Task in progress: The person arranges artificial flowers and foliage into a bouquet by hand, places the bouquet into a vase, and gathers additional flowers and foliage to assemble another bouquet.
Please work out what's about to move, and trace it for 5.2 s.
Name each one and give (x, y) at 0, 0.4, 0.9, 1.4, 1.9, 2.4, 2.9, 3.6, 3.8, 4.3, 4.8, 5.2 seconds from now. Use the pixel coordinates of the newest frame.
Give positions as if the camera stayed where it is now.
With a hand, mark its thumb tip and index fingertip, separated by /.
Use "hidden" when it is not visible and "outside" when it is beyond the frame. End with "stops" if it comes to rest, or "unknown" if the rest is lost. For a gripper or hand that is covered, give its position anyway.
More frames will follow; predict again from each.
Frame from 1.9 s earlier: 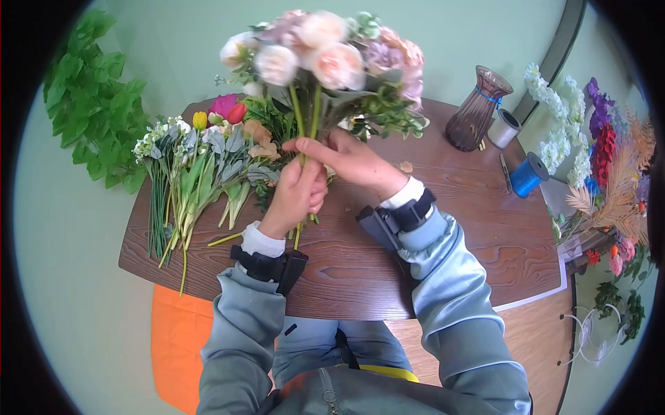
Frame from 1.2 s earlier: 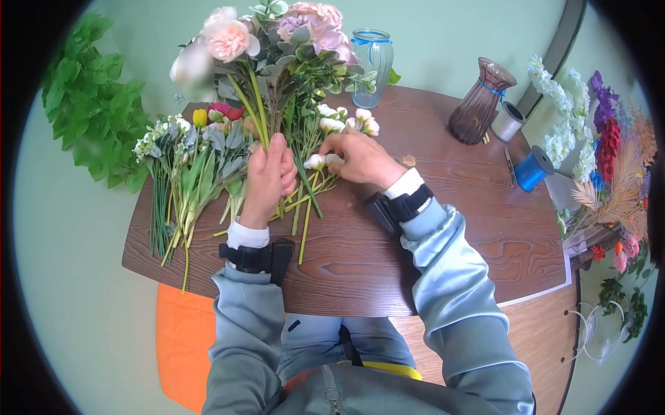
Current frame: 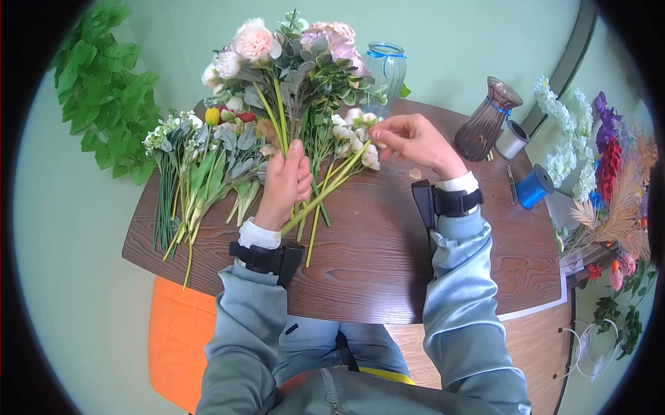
mixed pink and white flower bouquet: (291, 99) (285, 100) (309, 101) (337, 108) (346, 107) (341, 102) (331, 99) (332, 97) (333, 97) (285, 86) (282, 92) (287, 92)
pale pink rose stem: (353, 159) (387, 126) (354, 125) (354, 122) (366, 122) (345, 120) (348, 122) (356, 120) (357, 120) hidden hidden hidden
pale pink rose stem: (322, 189) (322, 189) (322, 189) (322, 189) (322, 189) (322, 189) (322, 189) (322, 189) (322, 189) (322, 189) (322, 189) (343, 185)
left hand: (297, 143)/(299, 163) (294, 143)/(300, 162) (319, 151)/(319, 170) (334, 160)/(342, 184) (359, 177)/(348, 187) (348, 167)/(334, 190) (339, 165)/(331, 188) (336, 160)/(338, 182) (337, 160)/(338, 186) (291, 141)/(301, 162) stops
right hand: (379, 137)/(375, 137) (417, 91)/(415, 83) (353, 122)/(352, 108) (361, 112)/(362, 95) (374, 105)/(375, 97) (354, 117)/(347, 110) (366, 108)/(364, 96) (370, 103)/(370, 95) (371, 102)/(371, 94) (375, 105)/(368, 96) (335, 186)/(329, 179) (345, 179)/(347, 179)

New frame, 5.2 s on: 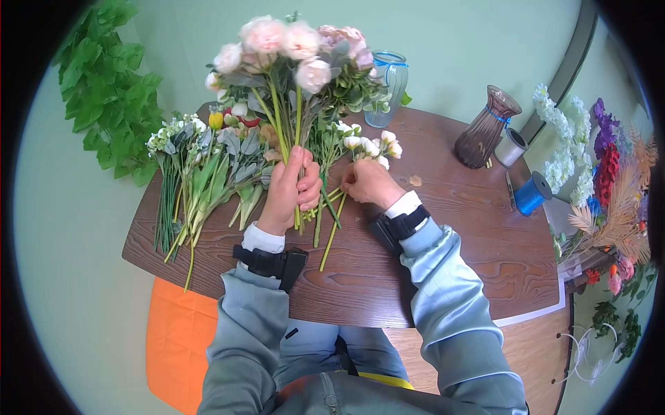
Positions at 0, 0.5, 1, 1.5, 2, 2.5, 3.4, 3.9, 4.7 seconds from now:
mixed pink and white flower bouquet: (293, 99) (276, 91) (285, 95) (312, 98) (328, 101) (327, 99) (344, 101) (339, 99) (349, 110)
pale pink rose stem: (346, 191) (345, 153) (344, 118) (328, 129) (342, 133) (329, 129) hidden hidden hidden
left hand: (296, 147)/(307, 165) (277, 145)/(289, 163) (290, 145)/(305, 164) (317, 155)/(329, 182) (325, 160)/(335, 185) (333, 165)/(324, 194) (343, 172)/(335, 191) (334, 165)/(328, 194) (344, 181)/(347, 201)
right hand: (347, 185)/(349, 185) (349, 147)/(343, 142) (347, 138)/(341, 125) (332, 148)/(323, 136) (347, 134)/(345, 122) (347, 130)/(346, 119) (340, 140)/(346, 143) (337, 133)/(347, 141) (322, 153)/(297, 171)

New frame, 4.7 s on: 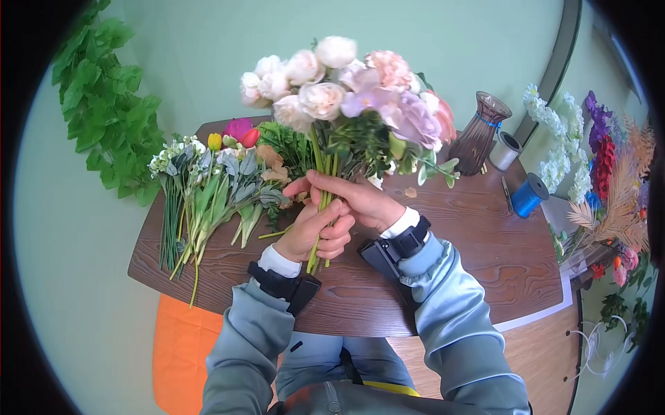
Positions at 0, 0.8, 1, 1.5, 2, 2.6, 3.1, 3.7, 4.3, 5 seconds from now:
mixed pink and white flower bouquet: (338, 130) (326, 127) (273, 118) (279, 122) (276, 122) (273, 121) (279, 121) (304, 124) (310, 123) (295, 124)
pale pink rose stem: hidden hidden (335, 199) (356, 204) (363, 204) (392, 151) (346, 137) (338, 141) (342, 143) (318, 139)
left hand: (336, 198)/(340, 217) (321, 188)/(324, 211) (286, 167)/(297, 181) (290, 168)/(300, 181) unknown
right hand: (314, 173)/(292, 190) (329, 179)/(315, 182) (334, 197)/(331, 188) (366, 204)/(373, 200) (375, 201)/(368, 203) (392, 151)/(393, 149) (349, 147)/(338, 143) (338, 156)/(327, 152) (342, 154)/(332, 150) (361, 154)/(358, 151)

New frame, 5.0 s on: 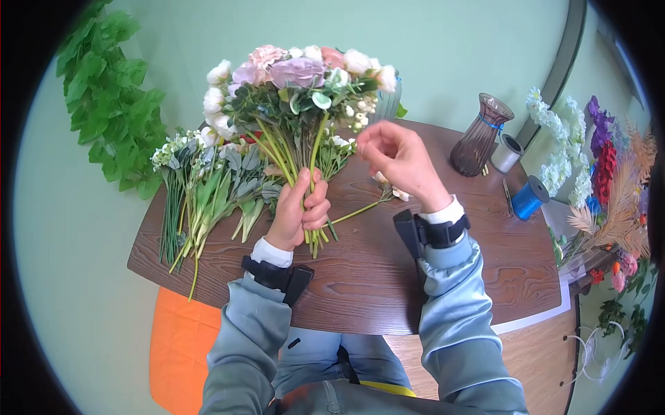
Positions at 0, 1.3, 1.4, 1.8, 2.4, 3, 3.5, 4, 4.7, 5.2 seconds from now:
mixed pink and white flower bouquet: (299, 119) (287, 125) (292, 126) (311, 130) (322, 128) (323, 129) (330, 127) (307, 121) (345, 134) (330, 153)
pale pink rose stem: (369, 206) (403, 122) (380, 135) (331, 146) (343, 148) (345, 147) (342, 148) hidden hidden hidden
left hand: (304, 169)/(318, 181) (303, 167)/(315, 178) (307, 169)/(319, 180) (323, 175)/(333, 190) (325, 176)/(342, 196) (342, 190)/(340, 201) (331, 181)/(342, 200) (302, 171)/(318, 189) (353, 208)/(340, 220) (333, 207)/(332, 210)
right hand: (363, 151)/(361, 148) (414, 118)/(408, 109) (396, 128)/(387, 117) (342, 158)/(334, 151) (349, 152)/(346, 146) (351, 150)/(349, 145) (349, 148)/(351, 145) (324, 164)/(320, 186) (319, 185)/(306, 188) (364, 193)/(347, 175)

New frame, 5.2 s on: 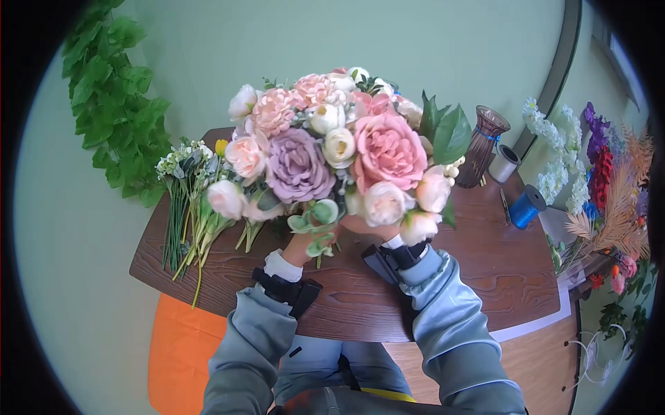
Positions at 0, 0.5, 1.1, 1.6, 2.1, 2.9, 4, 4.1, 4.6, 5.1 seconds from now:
mixed pink and white flower bouquet: (332, 166) (340, 209) (330, 231) (341, 162) (337, 178) (359, 167) (366, 135) (366, 136) (375, 140) (374, 140)
left hand: (335, 218)/(334, 221) (326, 247)/(324, 239) (312, 246)/(309, 225) (345, 219)/(340, 205) (300, 221)/(305, 198) (348, 219)/(347, 203) (347, 177)/(356, 200) (348, 178)/(357, 201) (358, 184)/(362, 205) (364, 194)/(355, 208)
right hand: (365, 205)/(349, 188) (380, 165)/(364, 152) (373, 235)/(358, 224) (319, 198)/(313, 194) (351, 205)/(338, 186) (370, 198)/(360, 191) (356, 165)/(339, 173) (355, 166)/(339, 179) (352, 170)/(347, 181) (350, 171)/(347, 178)

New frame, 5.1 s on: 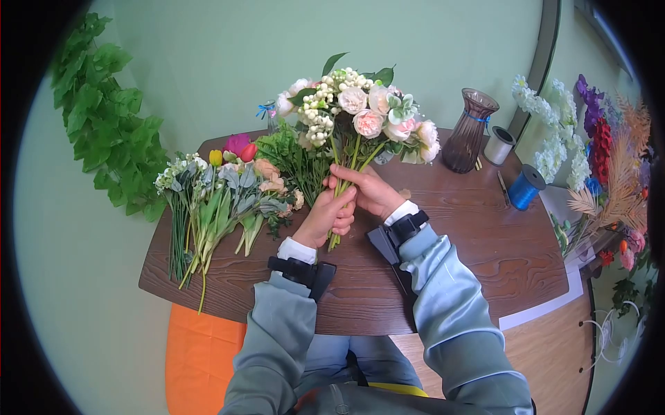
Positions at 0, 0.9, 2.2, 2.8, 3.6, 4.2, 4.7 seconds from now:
mixed pink and white flower bouquet: (355, 135) (355, 131) (396, 109) (398, 120) (385, 114) (407, 127) (411, 140)
left hand: (352, 189)/(344, 203) (349, 184)/(354, 197) (391, 169)/(397, 178) (395, 174)/(401, 182) (386, 169)/(394, 178) (403, 185)/(403, 195) (404, 192)/(404, 199)
right hand: (335, 168)/(333, 175) (337, 168)/(330, 166) (388, 172)/(380, 171) (391, 173)/(383, 176) (388, 171)/(377, 168) (394, 172)/(383, 181) (391, 176)/(381, 192)

